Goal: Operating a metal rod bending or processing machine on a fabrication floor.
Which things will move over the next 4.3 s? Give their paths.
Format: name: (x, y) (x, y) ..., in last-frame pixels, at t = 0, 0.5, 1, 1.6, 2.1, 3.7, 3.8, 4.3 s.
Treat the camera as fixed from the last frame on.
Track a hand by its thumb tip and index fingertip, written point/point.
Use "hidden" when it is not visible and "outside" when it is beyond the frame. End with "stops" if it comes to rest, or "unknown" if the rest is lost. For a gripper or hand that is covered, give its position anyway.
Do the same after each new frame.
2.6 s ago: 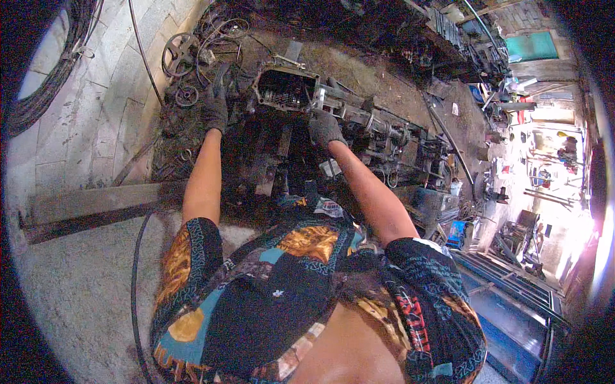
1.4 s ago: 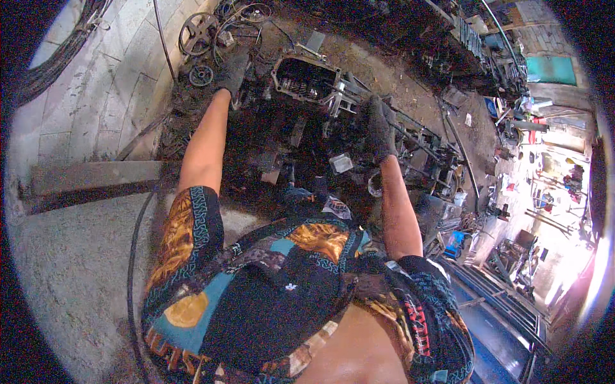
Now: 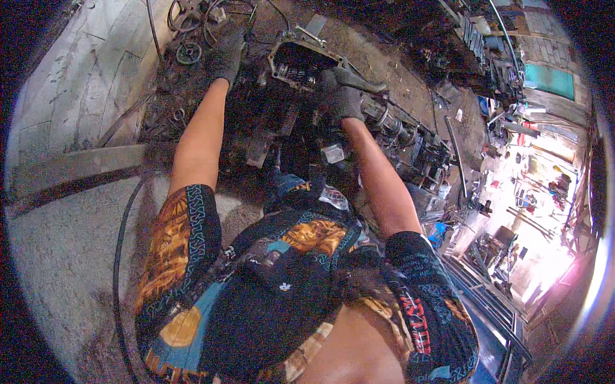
long curved steel handle bar: (456, 156) (456, 156) (456, 156) (456, 156) (456, 156) (456, 156) (456, 156) (447, 146)
thin dark metal rod: hidden hidden (328, 127) (355, 142) (419, 187) hidden hidden hidden
large dark belt pulley wheel: (235, 56) (231, 59) (225, 53) (224, 60) (214, 58) stops
left hand: (241, 40)/(236, 30) (239, 39)/(232, 30) (228, 52)/(219, 44) (221, 89)/(216, 91) (215, 91)/(210, 86) (329, 177)/(329, 167) (330, 173)/(329, 162) (307, 157)/(292, 152)
right hand: (320, 78)/(323, 78) (311, 72)/(317, 72) (302, 95)/(305, 94) (329, 115)/(327, 108) (427, 176)/(425, 174) (426, 185)/(429, 180) (445, 175)/(449, 169) (446, 148)/(447, 144)

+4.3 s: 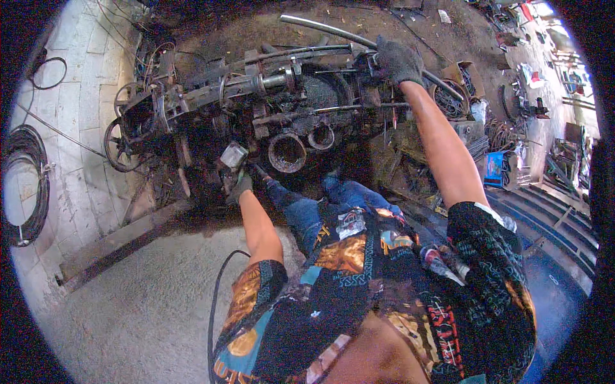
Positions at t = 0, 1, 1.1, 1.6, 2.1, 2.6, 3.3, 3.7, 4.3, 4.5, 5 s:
long curved steel handle bar: (381, 47) (400, 51) stops
thin dark metal rod: hidden (394, 71) (345, 70) (348, 72) (348, 74) (351, 74) (350, 77) stops
green switch lever: (240, 176) (265, 172) stops
left hand: (246, 166)/(235, 168) (237, 109)/(217, 103) (252, 80)/(236, 70) (285, 61)/(279, 52) (277, 65)/(273, 59) (279, 64)/(273, 53) (282, 68)/(277, 58) (292, 59)/(286, 47) (291, 61)/(284, 49) stops
right hand: (380, 49)/(382, 45) (401, 76)/(400, 71) (395, 65)/(391, 61) (397, 51)/(386, 50) (394, 52)/(381, 51) (397, 52)/(384, 51) (394, 52)/(382, 51) (394, 53)/(382, 51) (393, 53)/(382, 51) (392, 54)/(381, 52) (388, 53)/(377, 52)

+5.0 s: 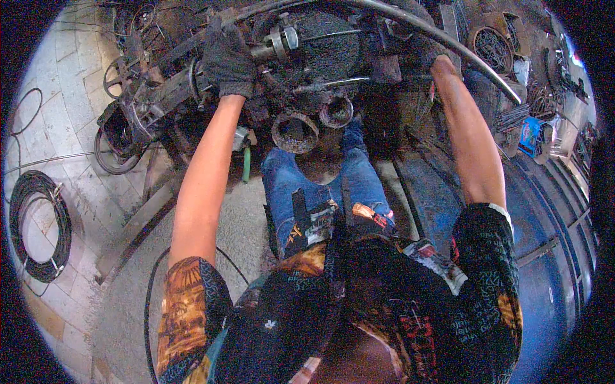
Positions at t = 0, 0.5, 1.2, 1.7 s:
long curved steel handle bar: (396, 13) (396, 13) (369, 9) (355, 9)
thin dark metal rod: (332, 35) (327, 31) (305, 36) (305, 36)
left hand: (236, 29)/(225, 16) (231, 30)/(220, 16) (222, 29)/(217, 14) (212, 36)/(210, 19)
right hand: outside (389, 6)/outside outside outside

